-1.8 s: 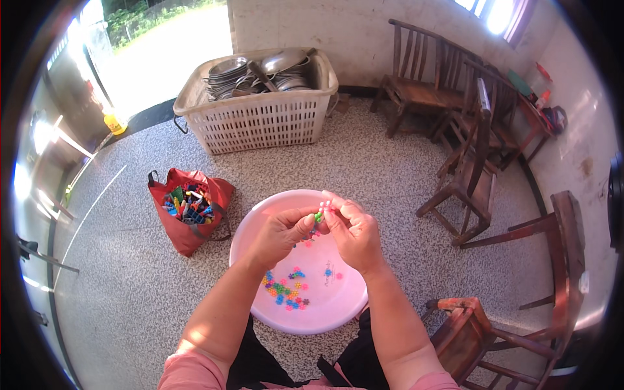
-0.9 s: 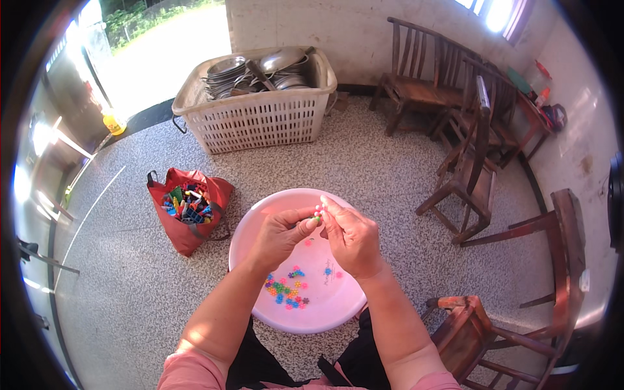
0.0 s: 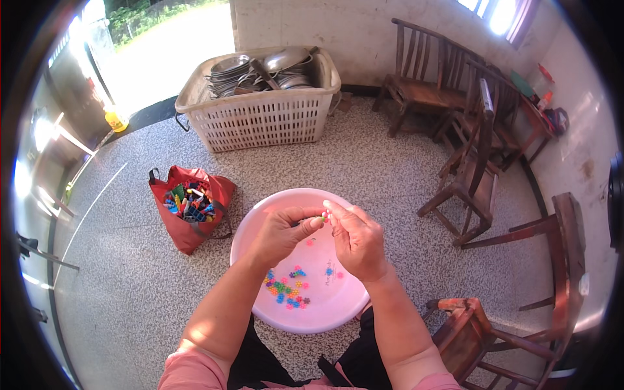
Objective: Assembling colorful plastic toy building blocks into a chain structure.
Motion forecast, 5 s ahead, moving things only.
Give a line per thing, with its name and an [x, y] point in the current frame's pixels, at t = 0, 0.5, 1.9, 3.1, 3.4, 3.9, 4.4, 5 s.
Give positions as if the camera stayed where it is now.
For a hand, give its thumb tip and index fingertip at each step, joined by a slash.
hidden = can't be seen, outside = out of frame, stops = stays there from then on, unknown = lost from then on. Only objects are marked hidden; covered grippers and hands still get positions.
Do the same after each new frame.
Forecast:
chain of colorful toy blocks: [321, 220] [316, 224] [214, 227] [281, 241] [292, 240] [288, 241] [290, 242] [296, 214]
handful of colorful flower-shaped blocks: [285, 289] [285, 289] [282, 301] [344, 229] [339, 222] [344, 218] [336, 220] [338, 216]
pink flower-shaped block: [326, 214] [323, 215] [169, 214] [293, 205] [301, 207] [295, 207] [305, 215] [313, 214]
left hand: [321, 222]/[326, 215] [323, 223]/[326, 217] [171, 223]/[181, 205] [287, 206]/[296, 207] [292, 205]/[307, 208] [285, 205]/[302, 209] [295, 214]/[307, 213] [310, 218]/[314, 213]
right hand: [336, 219]/[332, 203] [331, 217]/[327, 204] [276, 303]/[276, 296] [347, 209]/[335, 212] [344, 197]/[331, 199] [353, 196]/[342, 195] [335, 203]/[331, 196] [329, 212]/[326, 205]

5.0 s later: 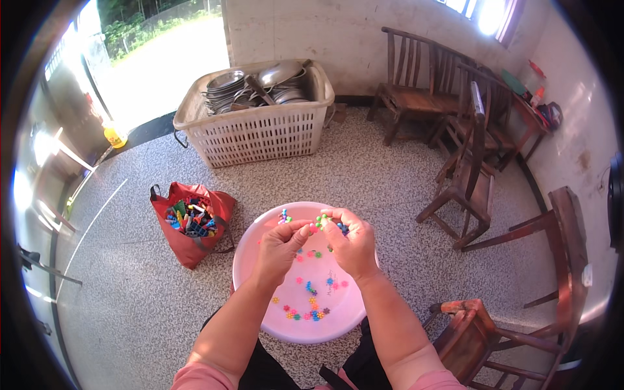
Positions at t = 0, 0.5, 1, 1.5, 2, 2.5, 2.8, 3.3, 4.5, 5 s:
chain of colorful toy blocks: [295, 226] [284, 227] [276, 225] [275, 225] [275, 224] [291, 257] [290, 258] [289, 238] stops
handful of colorful flower-shaped blocks: [336, 227] [336, 227] [337, 228] [335, 231] [338, 235] [341, 236] [336, 239] stops
pink flower-shaped block: [312, 226] [315, 229] [312, 228] [309, 226] hidden hidden hidden [302, 239] [301, 240] hidden
left hand: [309, 230]/[313, 225] [313, 233]/[314, 228] [314, 233]/[313, 226] [308, 229]/[309, 224] [312, 235]/[314, 230] [300, 227]/[308, 225] [299, 229]/[305, 227] [313, 243]/[314, 232] [317, 247]/[314, 238] [312, 246]/[311, 235]
right hand: [327, 224]/[325, 216] [328, 222]/[325, 213] [329, 221]/[327, 213] [323, 225]/[320, 216] [324, 227]/[319, 220] [346, 218]/[332, 213] [339, 216]/[329, 219] [325, 227]/[322, 221] [322, 233]/[321, 225] [317, 235]/[316, 226]

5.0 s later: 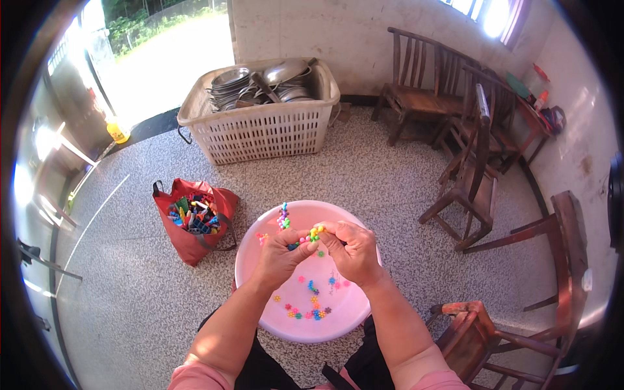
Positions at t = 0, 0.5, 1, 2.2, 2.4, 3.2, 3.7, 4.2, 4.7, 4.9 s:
chain of colorful toy blocks: [294, 238] [295, 252] [296, 256] [301, 245] [302, 245] [308, 250] [307, 252] [298, 266] stops
left hand: [317, 245]/[316, 234] [310, 238]/[313, 234] [305, 233]/[312, 232] [317, 244]/[318, 225] [321, 248]/[321, 225] [323, 252]/[324, 249] [321, 251]/[323, 252] [307, 237]/[314, 239] [303, 234]/[317, 231] [301, 234]/[315, 232]
right hand: [323, 234]/[322, 225] [344, 224]/[336, 218] [337, 224]/[329, 224] [340, 225]/[338, 224] [338, 230]/[335, 226] [328, 238]/[329, 234] [324, 239]/[321, 237] [346, 220]/[336, 219] [344, 219]/[332, 221] [344, 219]/[331, 223]

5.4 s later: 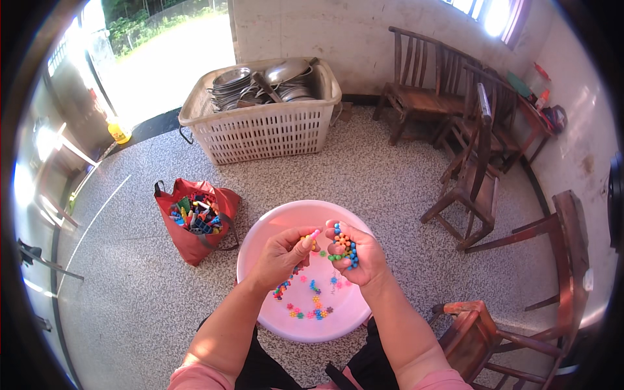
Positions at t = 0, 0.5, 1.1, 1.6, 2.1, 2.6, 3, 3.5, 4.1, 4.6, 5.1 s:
chain of colorful toy blocks: [294, 267] [294, 267] [295, 265] [309, 243] [316, 248] [313, 241] [312, 245] [301, 247] [304, 242] [305, 242] [307, 246]
handful of colorful flower-shaped blocks: [344, 246] [344, 248] [344, 250] [345, 243] [347, 242] [342, 243] [339, 246] [338, 245] [358, 247] [344, 255] [345, 250]
left hand: [311, 239]/[318, 233] [310, 238]/[318, 233] [307, 237]/[316, 231] [318, 247]/[322, 237] [326, 253]/[329, 243] [319, 246]/[322, 236] [320, 248]/[322, 240] [317, 245]/[320, 237] [296, 227]/[310, 236] [316, 248]/[315, 231] [321, 254]/[320, 236]
right hand: [346, 223]/[333, 223] [342, 232]/[335, 224] [342, 230]/[332, 224] [337, 239]/[331, 230] [337, 242]/[331, 231] [331, 242]/[328, 229] [329, 241]/[325, 230] [326, 241]/[322, 230] [358, 224]/[345, 223] [344, 228]/[335, 228] [329, 243]/[327, 232]

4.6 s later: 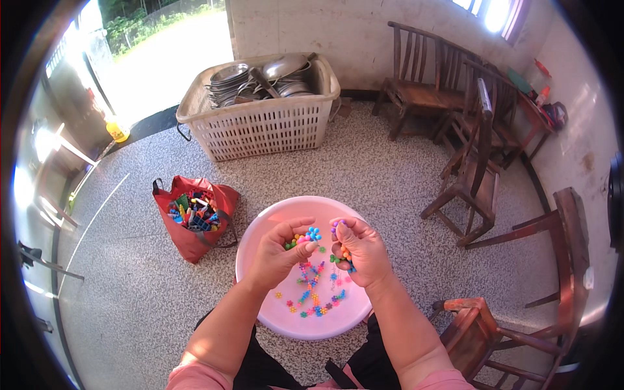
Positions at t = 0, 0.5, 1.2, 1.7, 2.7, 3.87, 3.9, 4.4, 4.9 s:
left hand: [314, 245]/[313, 228] [319, 252]/[318, 233] [309, 243]/[311, 232] [300, 234]/[308, 228] [305, 236]/[307, 225] [306, 238]/[308, 232] [305, 237]/[307, 232] [311, 241]/[315, 233] [318, 249]/[316, 234]
right hand: [342, 224]/[333, 225] [327, 240]/[325, 229] [340, 222]/[324, 226] [346, 223]/[337, 219] [330, 234]/[323, 230] [338, 230]/[329, 225] [338, 230]/[329, 224] [324, 236]/[321, 228] [326, 235]/[322, 226]

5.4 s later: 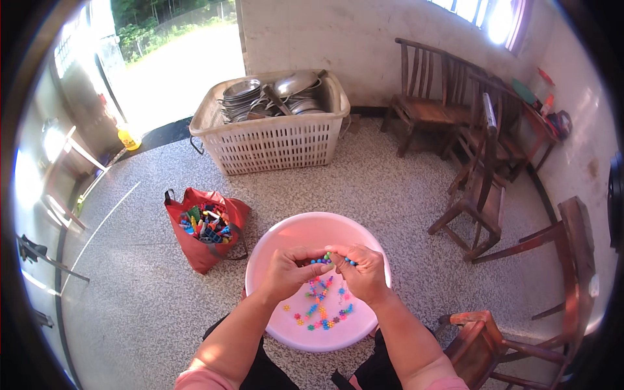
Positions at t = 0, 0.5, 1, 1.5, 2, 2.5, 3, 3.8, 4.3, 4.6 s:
chain of colorful toy blocks: [318, 260] [314, 248] [311, 256] [310, 261] [319, 257] [320, 260] [319, 259] [316, 255] stops
left hand: [327, 268]/[327, 253] [320, 253]/[322, 242] [312, 242]/[321, 241] [311, 244]/[321, 246] [324, 264]/[328, 248] [325, 267]/[325, 251] [325, 267]/[324, 253] [326, 262]/[326, 247] stops
right hand: [334, 256]/[330, 249] [356, 237]/[349, 236] [355, 236]/[344, 237] [352, 237]/[343, 237] [336, 255]/[331, 248] [335, 259]/[331, 249] [332, 260]/[328, 248] [334, 253]/[332, 241] [333, 258]/[331, 245] [335, 260]/[332, 247]

